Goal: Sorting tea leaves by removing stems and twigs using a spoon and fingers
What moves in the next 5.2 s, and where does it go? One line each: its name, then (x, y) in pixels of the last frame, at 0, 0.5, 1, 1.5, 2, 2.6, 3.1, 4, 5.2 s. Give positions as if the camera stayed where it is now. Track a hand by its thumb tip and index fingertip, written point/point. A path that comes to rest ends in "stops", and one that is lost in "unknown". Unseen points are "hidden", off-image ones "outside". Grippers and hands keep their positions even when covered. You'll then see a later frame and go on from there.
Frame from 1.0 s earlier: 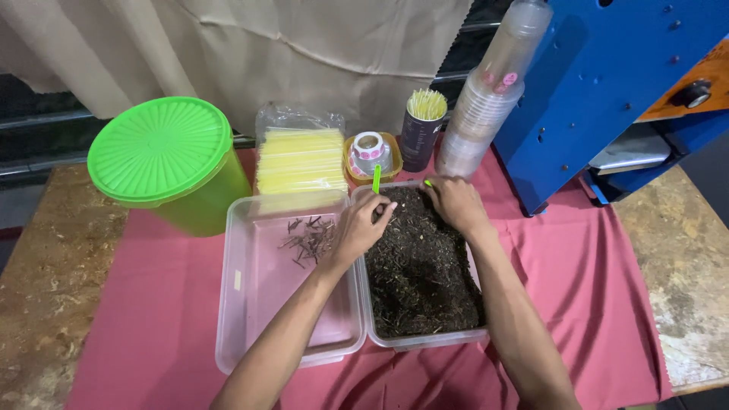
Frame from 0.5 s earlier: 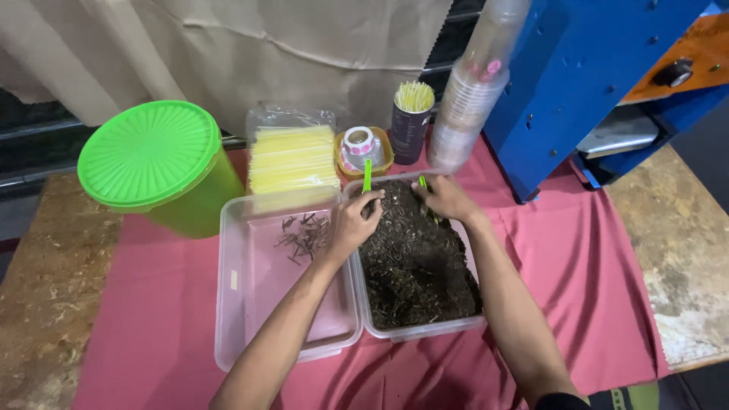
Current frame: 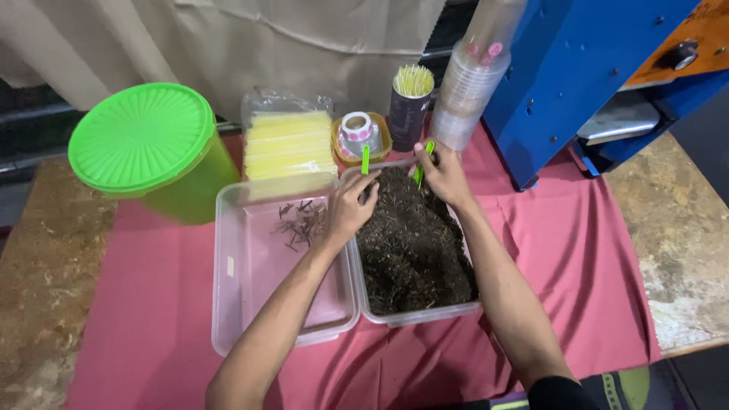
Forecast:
green plastic spoon: (423, 165) (411, 159) (418, 152) (410, 174) (410, 176) (410, 176) (410, 177) (413, 176) (417, 171)
left hand: (376, 187)/(381, 175) (371, 184)/(382, 177) (370, 182)/(376, 177) (372, 182)/(377, 178) (372, 186)/(376, 182) (372, 193)/(374, 191) (374, 197)/(375, 195) (375, 190)/(379, 186) (376, 193)/(379, 185)
right hand: (411, 148)/(408, 157) (410, 146)/(406, 149) (420, 138)/(415, 141) (417, 143)/(413, 150) (419, 142)/(414, 148) (418, 143)/(412, 150) (418, 145)/(412, 151) (424, 143)/(418, 149) (430, 138)/(421, 144)

